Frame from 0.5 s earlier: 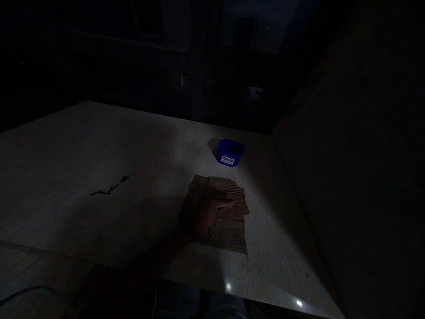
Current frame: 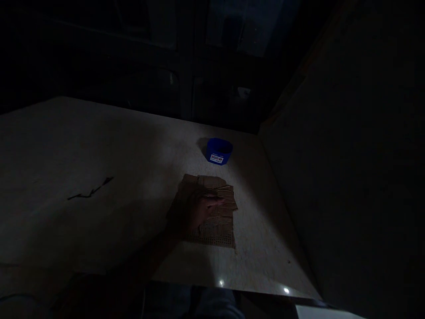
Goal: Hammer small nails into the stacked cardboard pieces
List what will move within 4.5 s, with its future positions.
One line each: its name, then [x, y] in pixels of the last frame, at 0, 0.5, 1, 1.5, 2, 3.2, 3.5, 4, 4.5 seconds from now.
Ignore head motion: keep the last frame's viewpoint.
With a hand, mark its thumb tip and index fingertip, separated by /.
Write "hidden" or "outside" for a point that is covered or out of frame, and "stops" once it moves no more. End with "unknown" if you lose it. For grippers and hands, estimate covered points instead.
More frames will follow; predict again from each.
wooden-handled hammer: hidden [286, 244] [256, 231] [248, 233] [239, 234] [240, 232] [240, 233] [241, 233] [244, 236]
small dark nail: hidden [225, 205] [224, 201] [218, 201] [216, 200] [214, 200] stops
left hand: [220, 205]/[228, 200] [224, 204]/[227, 199] [221, 205]/[225, 198] [215, 202]/[217, 195] [213, 204]/[216, 193] [214, 203]/[216, 206] [214, 203]/[215, 207] [213, 203]/[215, 205] [209, 201]/[212, 193]

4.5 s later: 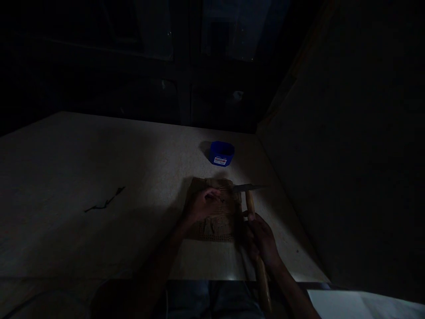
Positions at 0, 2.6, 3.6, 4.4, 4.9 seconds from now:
wooden-handled hammer: [254, 230] [308, 276] [251, 228] [247, 228] [247, 229]
small dark nail: hidden [140, 202] [221, 195] [220, 201] [221, 201]
left hand: [217, 201]/[219, 194] [134, 206]/[136, 199] [220, 198]/[221, 195] stops
right hand: [249, 215]/[243, 219] [313, 302]/[288, 266] [241, 216]/[240, 218] [237, 216]/[237, 218] [237, 217]/[237, 218]

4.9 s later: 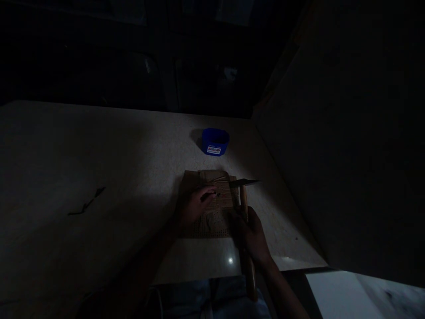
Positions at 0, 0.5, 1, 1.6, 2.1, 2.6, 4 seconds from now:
wooden-handled hammer: [246, 223] [245, 223] [255, 223] [250, 220] [242, 221] [247, 222] [245, 221]
right hand: [234, 212]/[235, 212] [234, 213]/[236, 214] [249, 220]/[241, 216] [241, 214]/[235, 218] [233, 218]/[230, 224] [236, 213]/[230, 217] [237, 207]/[237, 217]

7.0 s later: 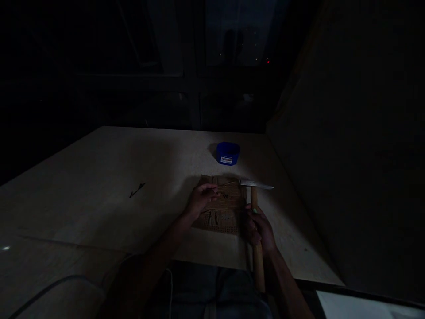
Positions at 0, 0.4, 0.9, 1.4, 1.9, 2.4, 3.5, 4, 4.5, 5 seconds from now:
wooden-handled hammer: [256, 226] [253, 221] [252, 221] [252, 222] [255, 218] [250, 217] [249, 219] [248, 218] [246, 218] [243, 200]
left hand: [218, 189]/[217, 187] [223, 194]/[222, 189] [222, 195]/[223, 193] [222, 196]/[224, 191] stops
right hand: [249, 212]/[248, 208] [245, 211]/[243, 209] [244, 211]/[243, 209] [244, 211]/[243, 209] [245, 213]/[241, 215] [239, 212]/[235, 213] [238, 213]/[235, 216] [237, 211]/[234, 213] [234, 211]/[233, 216] [238, 186]/[237, 196]

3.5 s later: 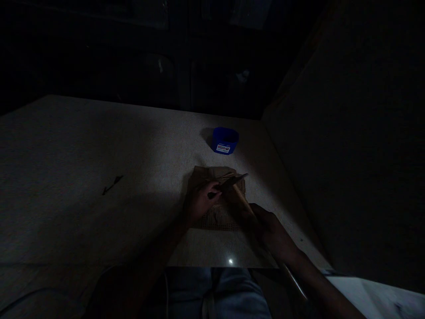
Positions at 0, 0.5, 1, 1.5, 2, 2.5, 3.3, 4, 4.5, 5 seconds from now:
wooden-handled hammer: [254, 218] [253, 217] [251, 217] [249, 198] [246, 202] [245, 202] [245, 202] [247, 202] [253, 202] [252, 201]
small dark nail: [108, 189] [108, 189] [108, 189] [108, 189] [108, 189] [108, 189] [108, 189] [108, 189] [103, 191] [97, 194]
left hand: [219, 193]/[219, 184] [218, 193]/[217, 181] [218, 192]/[216, 177] [221, 192]/[219, 177] [223, 192]/[220, 178] [223, 192]/[220, 178] [224, 192]/[224, 179] [217, 189]/[216, 174] [121, 195]/[120, 187] [99, 196]/[104, 194]
right hand: [243, 212]/[236, 213] [242, 210]/[235, 210] [239, 210]/[235, 214] [244, 182]/[241, 192] [242, 182]/[237, 190] [242, 182]/[235, 190] [242, 183]/[237, 190] [242, 184]/[239, 193] [249, 188]/[249, 188] [248, 191]/[251, 193]

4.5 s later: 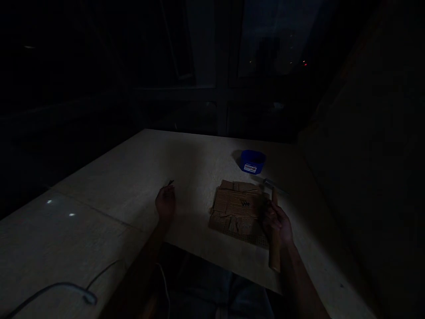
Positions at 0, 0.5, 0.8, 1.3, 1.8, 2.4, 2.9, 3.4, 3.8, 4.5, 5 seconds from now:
wooden-handled hammer: [275, 220] [274, 219] [275, 220] [273, 222] [269, 220] [270, 220] [279, 224] [264, 225] [262, 227] [264, 229] [268, 228]
small dark nail: [162, 187] [158, 190] [169, 187] [236, 194] [246, 199] [242, 199] [241, 198] [238, 201] stops
left hand: [172, 192]/[172, 187] [160, 191]/[162, 191] [168, 188]/[171, 185] [235, 193]/[234, 196] [241, 201]/[245, 201] [239, 203]/[242, 196] stops
right hand: [271, 204]/[272, 206] [269, 207]/[274, 210] [270, 205]/[273, 208] [269, 204]/[270, 208] [264, 203]/[266, 208] [264, 203]/[266, 207] [267, 212]/[264, 217] [256, 221]/[253, 226] [253, 220]/[253, 229] [254, 222]/[252, 229] [258, 219]/[255, 226]

